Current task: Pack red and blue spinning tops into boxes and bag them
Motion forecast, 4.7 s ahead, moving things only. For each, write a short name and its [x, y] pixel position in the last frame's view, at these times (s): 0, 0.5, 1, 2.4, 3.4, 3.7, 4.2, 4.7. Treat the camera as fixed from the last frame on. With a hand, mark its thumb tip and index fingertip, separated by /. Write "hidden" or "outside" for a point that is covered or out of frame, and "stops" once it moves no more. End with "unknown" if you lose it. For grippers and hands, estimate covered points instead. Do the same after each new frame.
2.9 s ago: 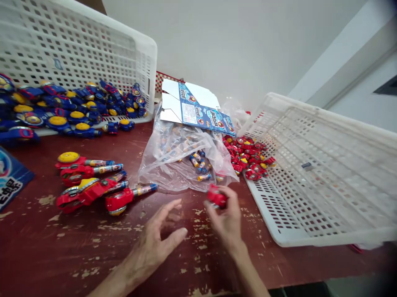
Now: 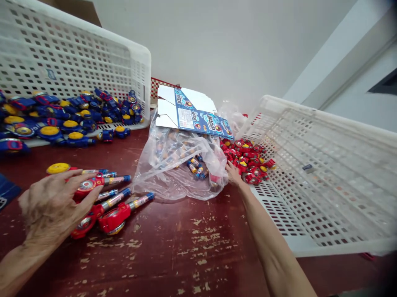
red spinning top launcher with yellow cap: hidden [213, 209] [176, 238] [123, 239] [124, 243] [120, 240] [120, 233] [117, 228]
red spinning top launcher: hidden [224, 204] [173, 209] [166, 211] stops
blue-capped handle tube: hidden hidden hidden [156, 251] [155, 257] [147, 255] [142, 250] [137, 243]
right hand: [220, 172]/[223, 165] [224, 208]/[224, 199] unknown

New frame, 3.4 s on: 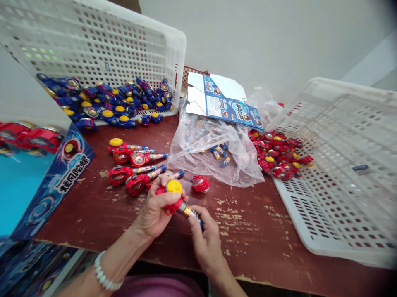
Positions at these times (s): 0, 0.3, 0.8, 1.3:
red spinning top launcher with yellow cap: [172, 196] [169, 194] [168, 190] [166, 185]
blue-capped handle tube: [191, 214] [187, 210] [182, 207] [179, 201]
left hand: [182, 197]/[167, 188] [178, 196]/[163, 186] [175, 192]/[161, 181] [174, 189]/[161, 179]
right hand: [191, 216]/[188, 211] [188, 214]/[186, 208] [188, 207]/[185, 211] [186, 201]/[183, 210]

